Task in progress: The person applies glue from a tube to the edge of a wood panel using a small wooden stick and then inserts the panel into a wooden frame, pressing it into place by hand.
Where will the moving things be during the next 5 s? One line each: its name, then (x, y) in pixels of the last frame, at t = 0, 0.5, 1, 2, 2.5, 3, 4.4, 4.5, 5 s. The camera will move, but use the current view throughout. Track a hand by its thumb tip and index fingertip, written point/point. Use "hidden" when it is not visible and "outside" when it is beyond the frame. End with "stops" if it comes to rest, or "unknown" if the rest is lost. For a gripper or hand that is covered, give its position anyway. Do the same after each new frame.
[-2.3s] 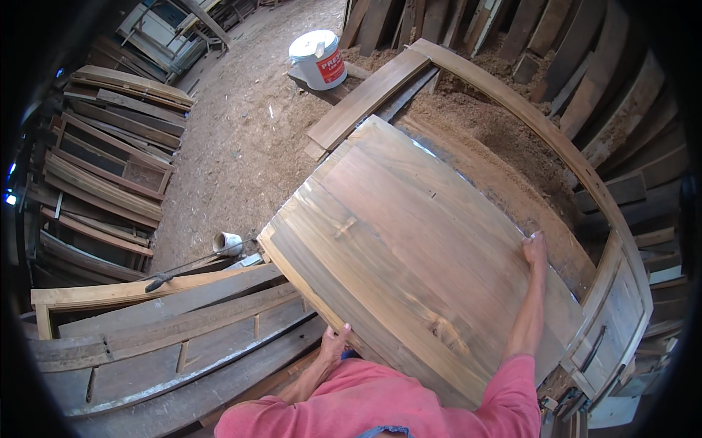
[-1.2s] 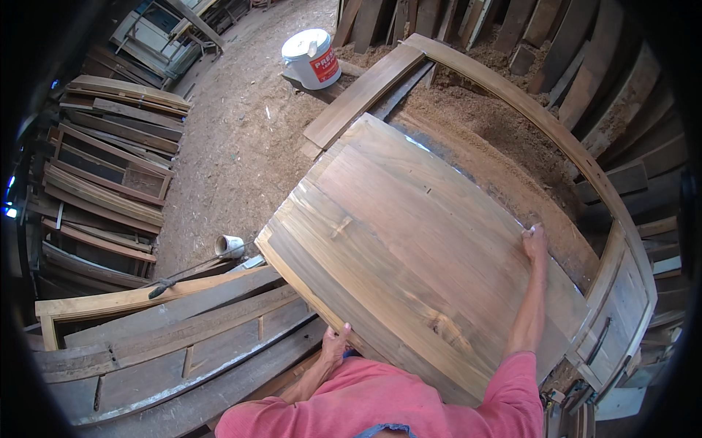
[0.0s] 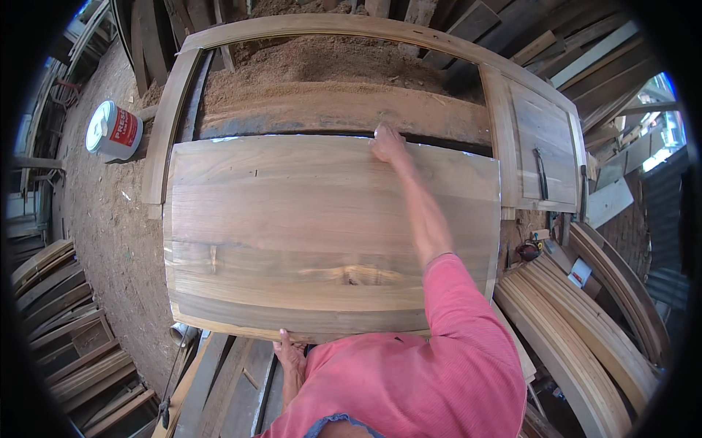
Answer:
large wooden panel: (329, 232) (326, 235) (326, 232) (305, 229) (304, 221) (302, 201) (335, 158) (338, 157) (314, 150)
left hand: (282, 330)/(281, 327) (275, 330)/(275, 328) (278, 328)/(278, 327) (286, 323)/(287, 321) (283, 318)/(288, 316) (278, 301)/(281, 299) (267, 260)/(272, 261) (270, 258)/(275, 259) (274, 249)/(279, 251)
right hand: (374, 140)/(380, 131) (374, 146)/(379, 138) (370, 143)/(377, 135) (372, 134)/(380, 123) (371, 125)/(380, 115) (381, 110)/(389, 106) (381, 78)/(383, 73) (382, 78)/(384, 72) (375, 73)/(384, 66)

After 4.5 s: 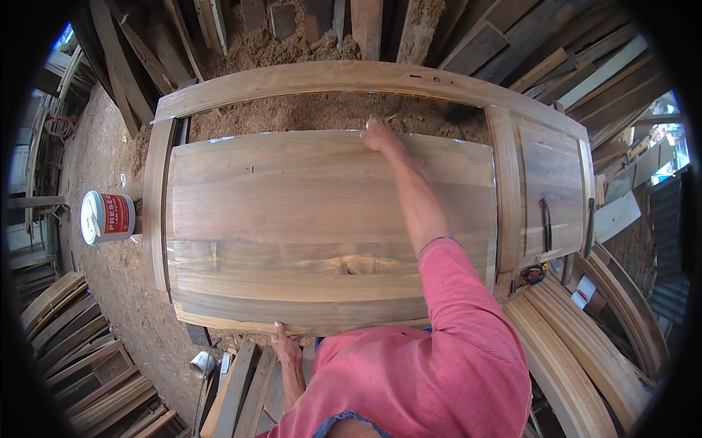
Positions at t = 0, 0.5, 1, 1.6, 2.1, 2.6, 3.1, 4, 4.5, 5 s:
large wooden panel: (329, 228) (306, 220) (322, 209) (328, 206) (323, 210) (322, 211) (326, 210) (327, 193) (314, 186) (304, 193)
left hand: (277, 324)/(281, 321) (280, 313)/(285, 313) (280, 308)/(286, 308) (275, 306)/(283, 305) (272, 310)/(282, 309) (270, 310)/(278, 311) (272, 306)/(281, 306) (275, 294)/(283, 295) (278, 293)/(285, 295) (282, 291)/(290, 294)
right hand: (368, 134)/(370, 125) (361, 124)/(370, 114) (360, 116)/(370, 108) (364, 115)/(367, 103) (362, 122)/(364, 111) (362, 122)/(365, 112) (364, 117)/(371, 111) (362, 105)/(369, 94) (366, 109)/(371, 100) (460, 193)/(473, 187)

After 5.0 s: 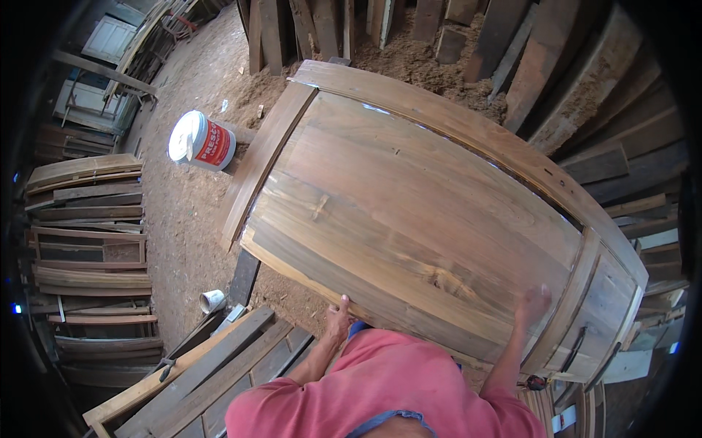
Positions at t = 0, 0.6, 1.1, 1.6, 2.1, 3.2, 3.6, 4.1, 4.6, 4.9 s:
large wooden panel: (408, 222) (442, 237) (444, 236) (409, 227) (412, 223) (445, 233) (457, 233) (471, 244) (473, 250) (470, 249)
wooden door frame: (526, 161) (526, 161) (526, 161) (526, 161) (515, 150) (523, 157) (527, 159) stops
left hand: (344, 296)/(347, 300) (335, 291)/(341, 295) (337, 289)/(344, 293) (329, 293)/(328, 308) (245, 205)/(228, 202) (245, 205)/(227, 199) (340, 143)/(328, 117) (477, 121)/(468, 110) (473, 126)/(463, 115) (473, 126)/(463, 114)
right hand: (530, 291)/(543, 292) (489, 369)/(481, 364) (486, 364)/(483, 364) (496, 359)/(489, 355) (508, 356)/(502, 354) (503, 359)/(493, 352) (483, 360)/(476, 344) (477, 363)/(468, 343) stops

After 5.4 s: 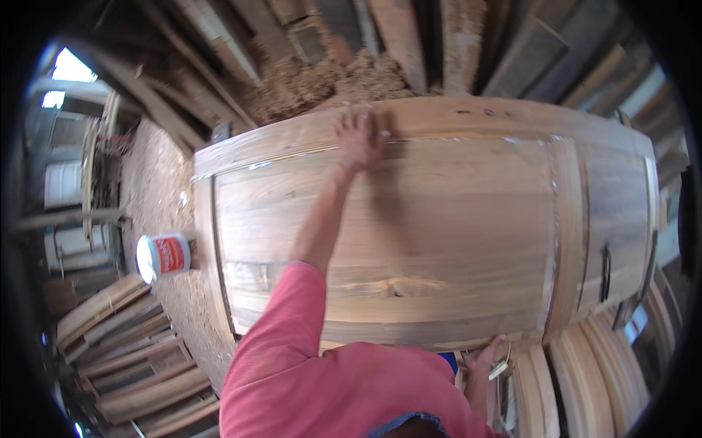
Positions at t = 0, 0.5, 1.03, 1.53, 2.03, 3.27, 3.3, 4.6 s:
large wooden panel: (386, 239) (341, 247) (331, 242) stops
wooden door frame: (433, 115) (403, 124) (371, 127) (380, 123) (370, 125) (311, 147) (311, 147) (313, 139)
left hand: (385, 134)/(369, 109) (287, 305)/(303, 311) (298, 340)/(311, 323) (310, 343)/(317, 326) (307, 342)/(316, 327) (211, 300)/(218, 305) stops
right hand: (506, 337)/(487, 329) (500, 292)/(511, 294) (343, 104)/(359, 86) (333, 100)/(362, 98) (318, 104)/(344, 103) (322, 109)/(339, 105) (322, 108)/(339, 105) (313, 110)/(335, 109)

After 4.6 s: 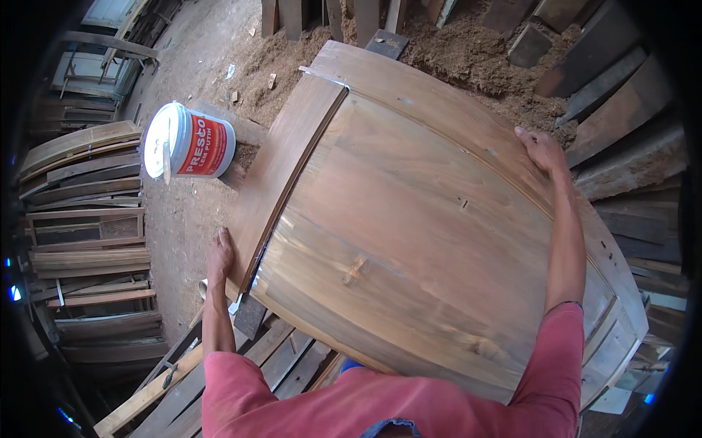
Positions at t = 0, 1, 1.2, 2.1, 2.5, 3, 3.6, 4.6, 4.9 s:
large wooden panel: (431, 254) (431, 254) (431, 254) (458, 241) (458, 237) (463, 249) stops
wooden door frame: (579, 219) (561, 219) (580, 238) (586, 262) (589, 249) (585, 219) (578, 211) (595, 231) (595, 231)
left hand: (221, 229)/(223, 235) (229, 223)/(230, 229) (231, 220)/(234, 228) (236, 224)/(237, 226) (239, 225)/(240, 228) (236, 221)/(239, 231) (233, 223)/(237, 233) (229, 217)/(232, 222) (238, 205)/(236, 207)
right hand: (520, 127)/(526, 138) (460, 206)/(465, 186) (357, 332)/(353, 334) (397, 347)/(372, 343) (376, 347)/(357, 352) (509, 118)/(526, 124) (499, 105)/(517, 124) (461, 183)/(480, 160) (478, 347)/(498, 341)

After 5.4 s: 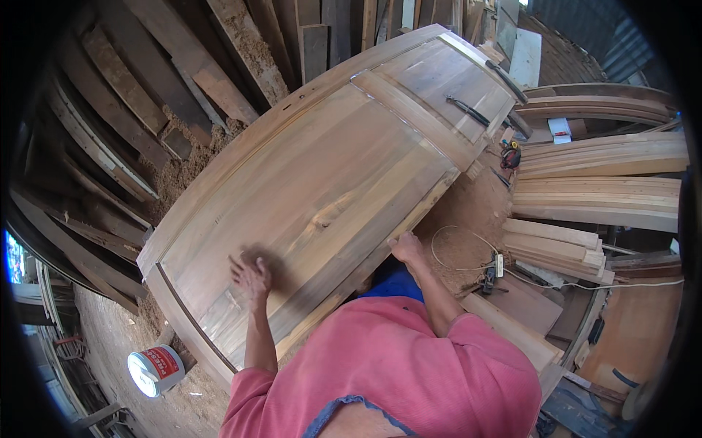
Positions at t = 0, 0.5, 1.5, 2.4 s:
left hand: (258, 262)/(238, 256) (386, 213)/(370, 194) (418, 231)/(421, 237) (395, 241)/(395, 241)
right hand: (393, 239)/(403, 237) (476, 152)/(480, 150) (467, 173)/(461, 180) (511, 107)/(515, 98)

